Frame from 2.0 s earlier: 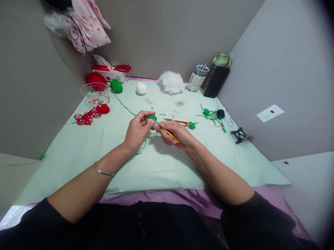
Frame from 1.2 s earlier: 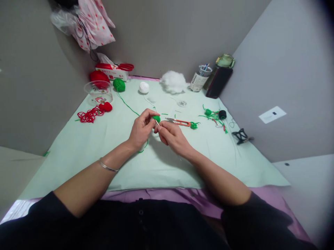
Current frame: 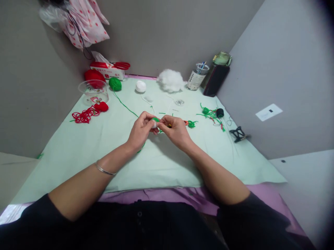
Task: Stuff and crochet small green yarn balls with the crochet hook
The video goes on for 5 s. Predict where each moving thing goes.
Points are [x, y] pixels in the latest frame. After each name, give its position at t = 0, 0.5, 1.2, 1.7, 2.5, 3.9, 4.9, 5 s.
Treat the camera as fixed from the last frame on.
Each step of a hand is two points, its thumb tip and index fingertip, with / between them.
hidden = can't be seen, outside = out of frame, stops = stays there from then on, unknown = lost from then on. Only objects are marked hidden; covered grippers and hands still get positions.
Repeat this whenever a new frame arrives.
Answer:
left hand: [157, 121]/[155, 121] [160, 123]/[154, 120] [161, 121]/[155, 119] [157, 123]/[151, 122] [160, 121]/[155, 120] [154, 120]/[147, 117] [159, 121]/[159, 116] [158, 121]/[157, 116]
right hand: [157, 123]/[162, 129] [158, 122]/[162, 129] [159, 123]/[162, 127] [155, 129]/[156, 134] [159, 122]/[162, 128] [157, 128]/[155, 130] [162, 122]/[164, 123] [167, 118]/[164, 121]

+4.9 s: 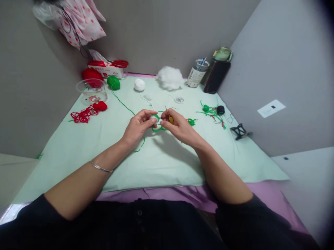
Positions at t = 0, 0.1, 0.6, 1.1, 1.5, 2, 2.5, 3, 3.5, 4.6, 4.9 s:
yellow-handled crochet hook: [171, 120] [173, 123] [171, 135] [174, 135] [175, 132] [173, 131] [164, 138] [171, 131] [170, 121] [171, 134] [171, 133]
right hand: [161, 121]/[163, 121] [165, 116]/[163, 119] [158, 124]/[154, 130] [159, 124]/[157, 130] [159, 122]/[159, 128] [159, 119]/[160, 126] [154, 127]/[154, 131] [159, 114]/[161, 122] [157, 121]/[163, 123] [157, 122]/[155, 130] [158, 121]/[156, 129]

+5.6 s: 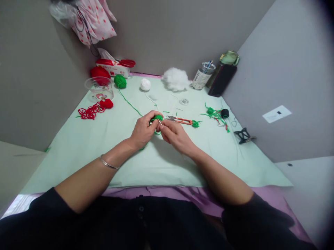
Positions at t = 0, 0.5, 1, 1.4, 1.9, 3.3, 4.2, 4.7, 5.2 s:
yellow-handled crochet hook: [167, 131] [177, 134] [174, 119] [176, 123] [176, 129] [178, 123] [175, 125] [168, 126] [177, 137]
left hand: [157, 121]/[162, 118] [156, 117]/[162, 114] [162, 116]/[164, 111] [163, 115]/[164, 110] [162, 119]/[159, 114] [163, 120]/[156, 117] [163, 120]/[157, 118] [158, 119]/[153, 115] [159, 118]/[158, 114]
right hand: [160, 125]/[161, 133] [162, 125]/[161, 132] [164, 118]/[165, 116] [160, 120]/[164, 126] [161, 116]/[169, 125] [165, 121]/[165, 125] [164, 121]/[165, 127] [161, 125]/[160, 124] [164, 122]/[160, 129]

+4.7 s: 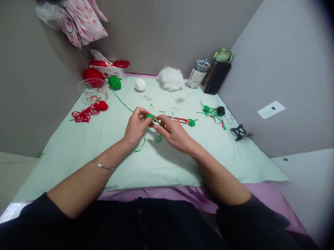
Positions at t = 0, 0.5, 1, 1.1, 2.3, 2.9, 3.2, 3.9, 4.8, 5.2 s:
small green crocheted ball with trailing yarn: [150, 117] [150, 117] [153, 118] [153, 118] [152, 119] [146, 111] [147, 115] [150, 113] [154, 119] [157, 120]
yellow-handled crochet hook: [164, 126] [173, 137] [175, 134] [175, 133] [177, 140] [179, 139] stops
left hand: [153, 119]/[149, 116] [155, 118]/[153, 114] [157, 121]/[158, 116] [157, 121]/[157, 116] [153, 121]/[157, 117] [149, 114]/[149, 109] [151, 117]/[151, 113] [152, 115]/[151, 111] [159, 119]/[158, 118] [161, 121]/[161, 119]
right hand: [156, 125]/[156, 124] [159, 122]/[155, 129] [158, 122]/[159, 128] [159, 121]/[160, 127] [157, 128]/[155, 136] unknown

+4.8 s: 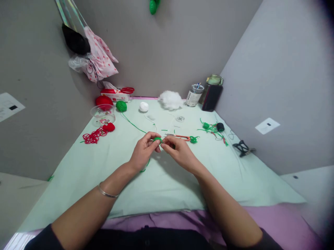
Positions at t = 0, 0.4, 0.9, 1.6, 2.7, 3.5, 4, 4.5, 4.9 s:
yellow-handled crochet hook: [182, 159] [182, 159] [182, 159] [182, 159] [177, 152] [179, 163] stops
left hand: [162, 140]/[161, 138] [163, 142]/[164, 139] [159, 139]/[153, 136] [164, 143]/[164, 136] stops
right hand: [162, 144]/[164, 148] [163, 140]/[167, 148] [159, 145]/[159, 151] [176, 154]/[174, 147] [178, 155]/[176, 157] [168, 152]/[163, 153] [169, 151]/[168, 153] [170, 158]/[163, 160] [171, 153]/[168, 154]

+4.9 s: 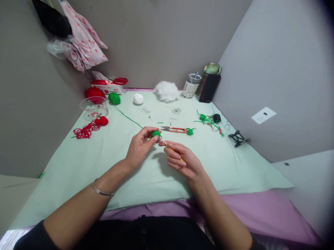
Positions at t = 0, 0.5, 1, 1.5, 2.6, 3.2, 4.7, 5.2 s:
small green crocheted ball with trailing yarn: [156, 134] [157, 136] [156, 136] [153, 132] [152, 138] [127, 120] [150, 134] [160, 143]
yellow-handled crochet hook: [176, 154] [173, 158] [169, 157] [165, 188] hidden [183, 148] [191, 145] [189, 152]
left hand: [159, 136]/[159, 131] [160, 137]/[160, 135] [157, 137]/[161, 134] [154, 135]/[159, 129] [157, 140]/[155, 135] [129, 118]/[130, 118] [153, 132]/[155, 132] [164, 140]/[167, 141]
right hand: [166, 145]/[163, 146] [165, 145]/[159, 147] [162, 148]/[155, 150] [153, 184]/[143, 197] [157, 143]/[158, 149] [197, 124]/[194, 129] [188, 147]/[186, 148] [176, 149]/[171, 149]

